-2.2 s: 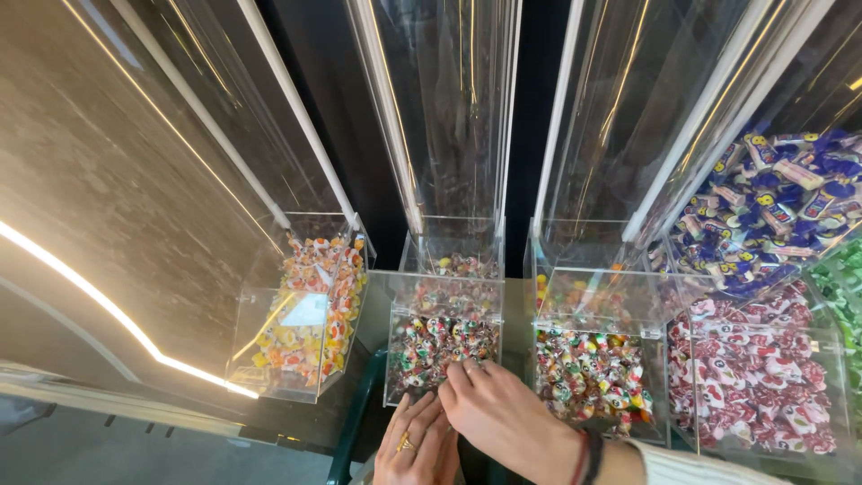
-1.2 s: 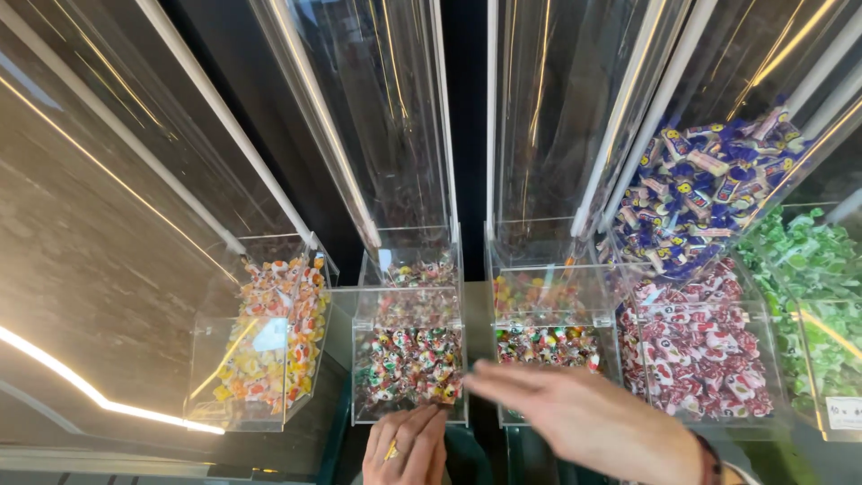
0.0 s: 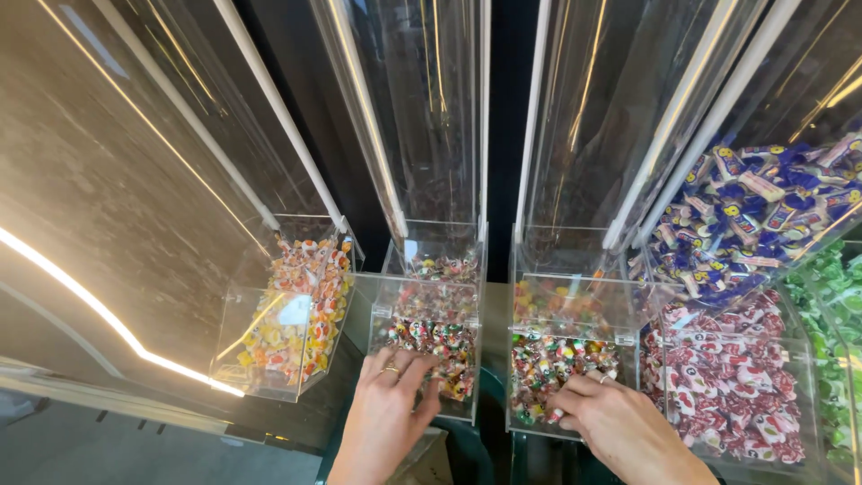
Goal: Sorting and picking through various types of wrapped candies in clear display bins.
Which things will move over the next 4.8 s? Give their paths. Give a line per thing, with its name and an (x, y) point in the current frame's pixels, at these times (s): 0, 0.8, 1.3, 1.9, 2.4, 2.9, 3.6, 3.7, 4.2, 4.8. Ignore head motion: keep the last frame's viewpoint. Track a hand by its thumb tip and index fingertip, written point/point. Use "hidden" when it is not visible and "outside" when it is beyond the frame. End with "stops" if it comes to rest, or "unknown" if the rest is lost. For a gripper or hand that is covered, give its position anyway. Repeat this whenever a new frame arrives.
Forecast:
small wrapped candies: hidden (569, 375) (432, 374) hidden hidden hidden hidden hidden hidden hidden
left hand: (437, 385)/(439, 363) (436, 386)/(426, 378) (429, 429)/(423, 411) (420, 426)/(420, 405) (516, 400)/(522, 374) (533, 387)/(524, 377) (542, 394)/(540, 379) (541, 396)/(537, 383) (541, 388)/(545, 368) (429, 391)/(432, 371)
right hand: (572, 424)/(552, 400) (570, 389)/(568, 361) (445, 400)/(437, 383) (445, 378)/(436, 331) (594, 433)/(576, 401) (575, 403)/(555, 364) (572, 401)/(564, 374) (573, 399)/(562, 370) (572, 387)/(573, 362) (571, 378)/(579, 357)

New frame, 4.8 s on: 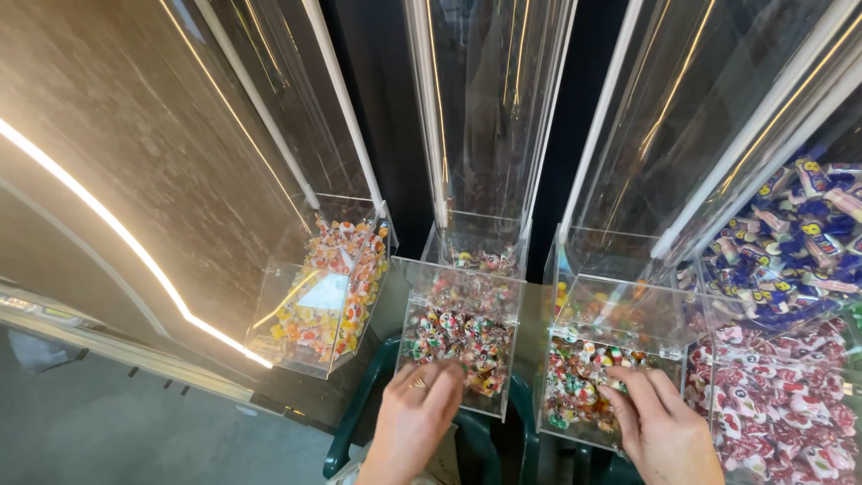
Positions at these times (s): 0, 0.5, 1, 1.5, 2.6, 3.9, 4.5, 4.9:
small wrapped candy: (609, 380) (527, 385) hidden hidden hidden hidden hidden hidden
left hand: (462, 385)/(468, 365) (462, 396)/(458, 374) (455, 418)/(451, 392) (450, 423)/(447, 394) (571, 389)/(578, 380) (449, 382)/(452, 348) (440, 412)/(438, 386) (469, 408)/(475, 385)
right hand: (605, 389)/(617, 369) (543, 422)/(526, 398) (483, 353)/(501, 324) (505, 463)/(493, 438) (632, 439)/(623, 405) (603, 407)/(590, 374) (483, 348)/(497, 313) (532, 462)/(520, 418)

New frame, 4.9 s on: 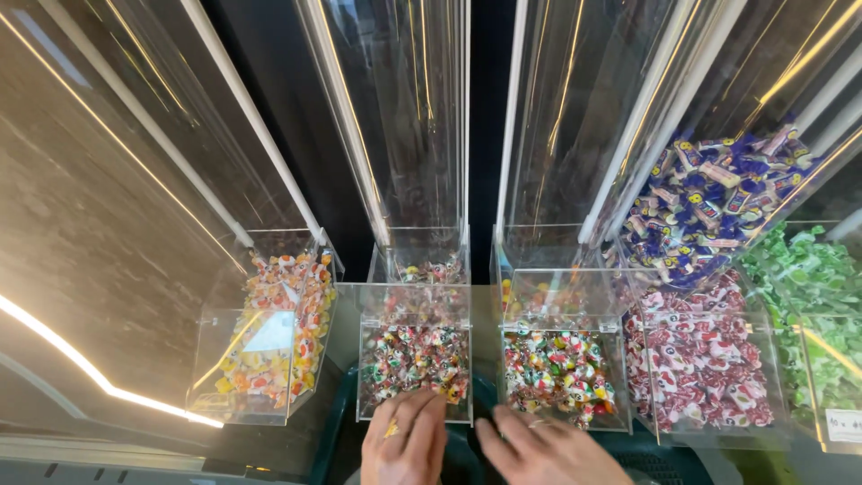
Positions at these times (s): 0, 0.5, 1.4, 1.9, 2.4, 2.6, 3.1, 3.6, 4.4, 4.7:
white and green wrapped candy: hidden hidden hidden (589, 393) (475, 398) (422, 386) hidden hidden hidden hidden
left hand: (442, 415)/(443, 392) (539, 371)/(536, 354) (538, 384)/(528, 375) (496, 417)/(512, 392) (393, 426)/(400, 395) (400, 423)/(398, 403) (414, 421)/(414, 403) (538, 397)/(532, 390) (410, 375)/(408, 369) (475, 401)/(459, 379)
right hand: (511, 452)/(492, 412) (595, 426)/(576, 387) (588, 442)/(576, 419) (587, 408)/(591, 381) (496, 407)/(493, 392) (444, 410)/(428, 392) (513, 425)/(515, 409) (586, 428)/(585, 412) (569, 396)/(560, 377) (509, 428)/(505, 388)

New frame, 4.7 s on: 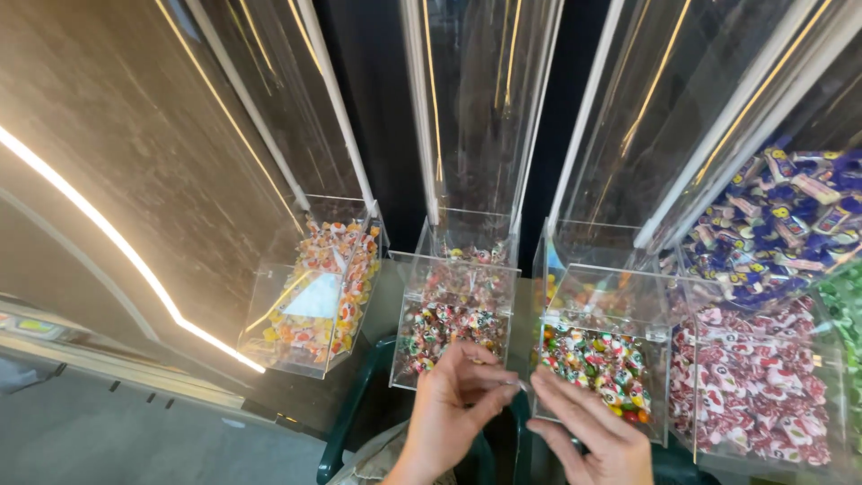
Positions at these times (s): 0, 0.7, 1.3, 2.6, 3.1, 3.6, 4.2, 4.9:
left hand: (507, 388)/(495, 365) (516, 456)/(528, 454) outside unknown
right hand: (537, 421)/(540, 381) outside outside unknown

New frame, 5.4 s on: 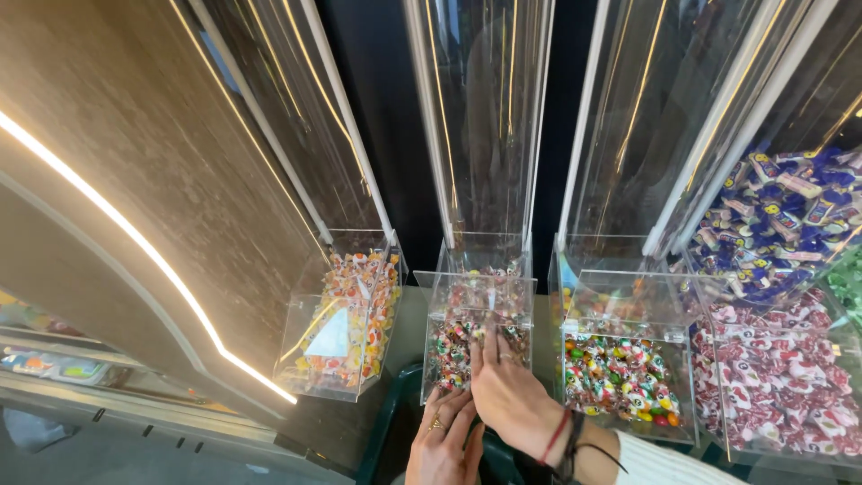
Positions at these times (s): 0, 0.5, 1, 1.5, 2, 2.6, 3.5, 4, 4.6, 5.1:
left hand: (480, 430)/(478, 403) (472, 431)/(475, 403) (593, 406)/(598, 378) (613, 378)/(604, 359) (500, 388)/(497, 370) (499, 427)/(493, 407) (487, 436)/(488, 414) (482, 435)/(487, 411) (480, 436)/(485, 412) (491, 430)/(493, 410)
right hand: (487, 380)/(481, 341) (476, 361)/(480, 308) (645, 459)/(628, 433) (648, 452)/(640, 426) (680, 431)/(662, 406) (641, 411)/(635, 381) (508, 407)/(501, 369) (594, 394)/(589, 376) (585, 393)/(582, 376) (543, 462)/(542, 436)

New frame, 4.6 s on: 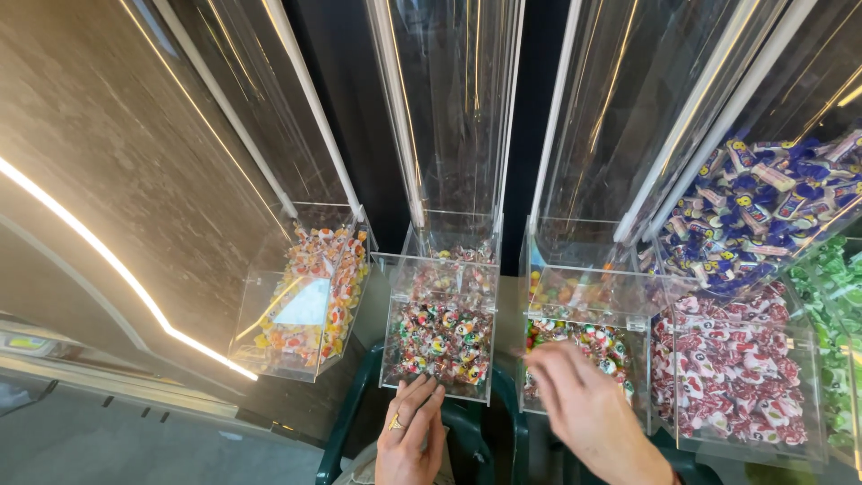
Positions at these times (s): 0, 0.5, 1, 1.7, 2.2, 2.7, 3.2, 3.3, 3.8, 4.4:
small wrapped candy: hidden hidden hidden hidden hidden (595, 380) (500, 365) (465, 350) hidden hidden
left hand: (436, 411)/(440, 388) (445, 407)/(447, 387) (577, 396)/(576, 389) (581, 390)/(579, 383) (447, 367)/(448, 336) (476, 342)/(467, 295) (470, 363)/(468, 308) (447, 386)/(449, 333) (422, 426)/(424, 380) (410, 419)/(421, 380)
right hand: (538, 374)/(536, 358) (490, 441)/(492, 415) (600, 456)/(610, 441) (614, 406)/(596, 380) (593, 388)/(590, 364) (589, 388)/(604, 370) (519, 392)/(503, 374) (484, 380)/(472, 364) (432, 327)/(430, 279) (450, 407)/(424, 348)

